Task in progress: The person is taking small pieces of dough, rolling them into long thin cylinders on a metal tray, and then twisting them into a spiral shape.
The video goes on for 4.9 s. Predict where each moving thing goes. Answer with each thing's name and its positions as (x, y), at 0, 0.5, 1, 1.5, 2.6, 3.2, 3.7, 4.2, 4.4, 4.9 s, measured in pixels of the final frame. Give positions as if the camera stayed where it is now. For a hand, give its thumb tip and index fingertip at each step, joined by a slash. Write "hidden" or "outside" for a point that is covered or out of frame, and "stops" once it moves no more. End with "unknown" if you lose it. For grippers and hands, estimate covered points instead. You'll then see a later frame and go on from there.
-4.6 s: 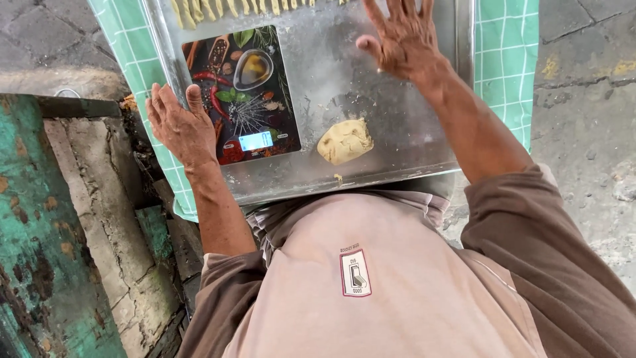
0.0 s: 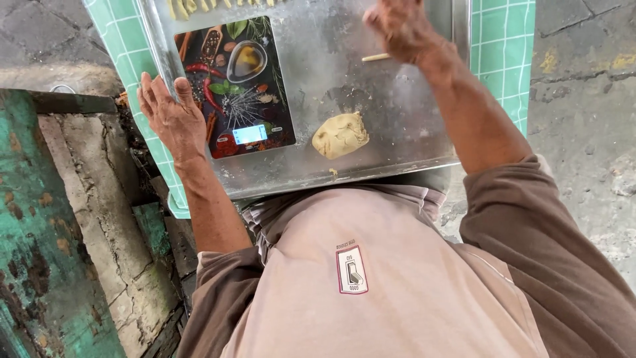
small piece of pale dough: hidden (397, 73) (398, 48) (396, 54) (388, 79) (373, 86) (372, 99) (370, 102) (372, 102) (375, 92)
left hand: (184, 87)/(155, 74) (184, 88)/(155, 73) (177, 83)/(155, 70) (161, 94)/(147, 71) (366, 93)/(385, 84) (362, 98)/(361, 95) (358, 100)/(357, 99) (357, 102)/(356, 98) (355, 101)/(355, 97) (350, 97)/(352, 93)

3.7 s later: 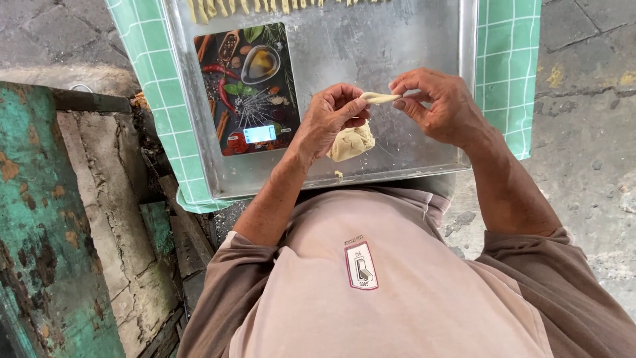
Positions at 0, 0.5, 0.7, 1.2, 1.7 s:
right hand: (393, 100)/(394, 93) (387, 106)/(389, 92) (391, 102)/(392, 93) (401, 94)/(399, 82) (407, 81)/(404, 77)

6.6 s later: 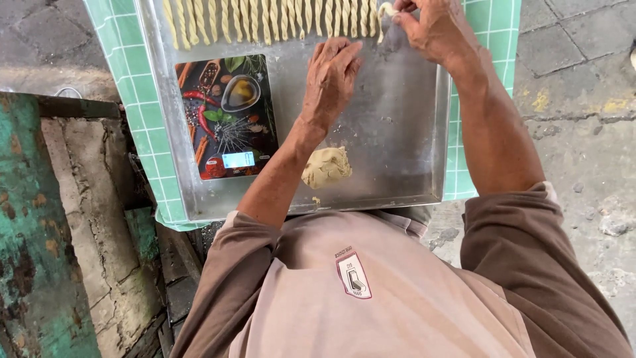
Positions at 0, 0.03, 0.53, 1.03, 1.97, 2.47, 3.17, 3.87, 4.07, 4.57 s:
small piece of pale dough: (385, 14) (385, 17) (391, 50) (383, 38) hidden hidden hidden hidden hidden (343, 96)
left hand: (358, 60)/(359, 43) (359, 59)/(361, 40) (379, 62)/(380, 44) (351, 104)/(356, 96) (302, 115)/(337, 74) (280, 103)/(325, 44) (306, 90)/(339, 36) (292, 85)/(335, 31) (290, 102)/(336, 49) (291, 70)/(338, 35)
right hand: (393, 18)/(396, 19) (393, 18)/(396, 19) (402, 40)/(400, 36) (380, 37)/(385, 31) (315, 84)/(355, 48) (295, 132)/(342, 63) (346, 154)/(356, 101) (331, 136)/(340, 91) (325, 99)/(339, 68) (349, 94)/(350, 66)

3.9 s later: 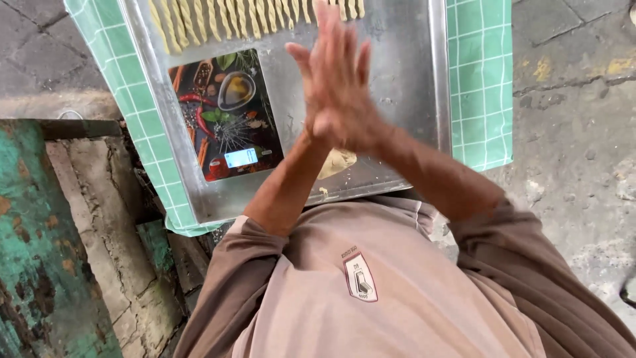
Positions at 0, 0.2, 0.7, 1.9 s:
left hand: (286, 59)/outside (286, 79)/(327, 18) (283, 49)/(328, 7) (163, 97)/(140, 88)
right hand: (332, 110)/(336, 63) (321, 73)/(333, 42) (345, 64)/(343, 34) (342, 129)/(337, 87)

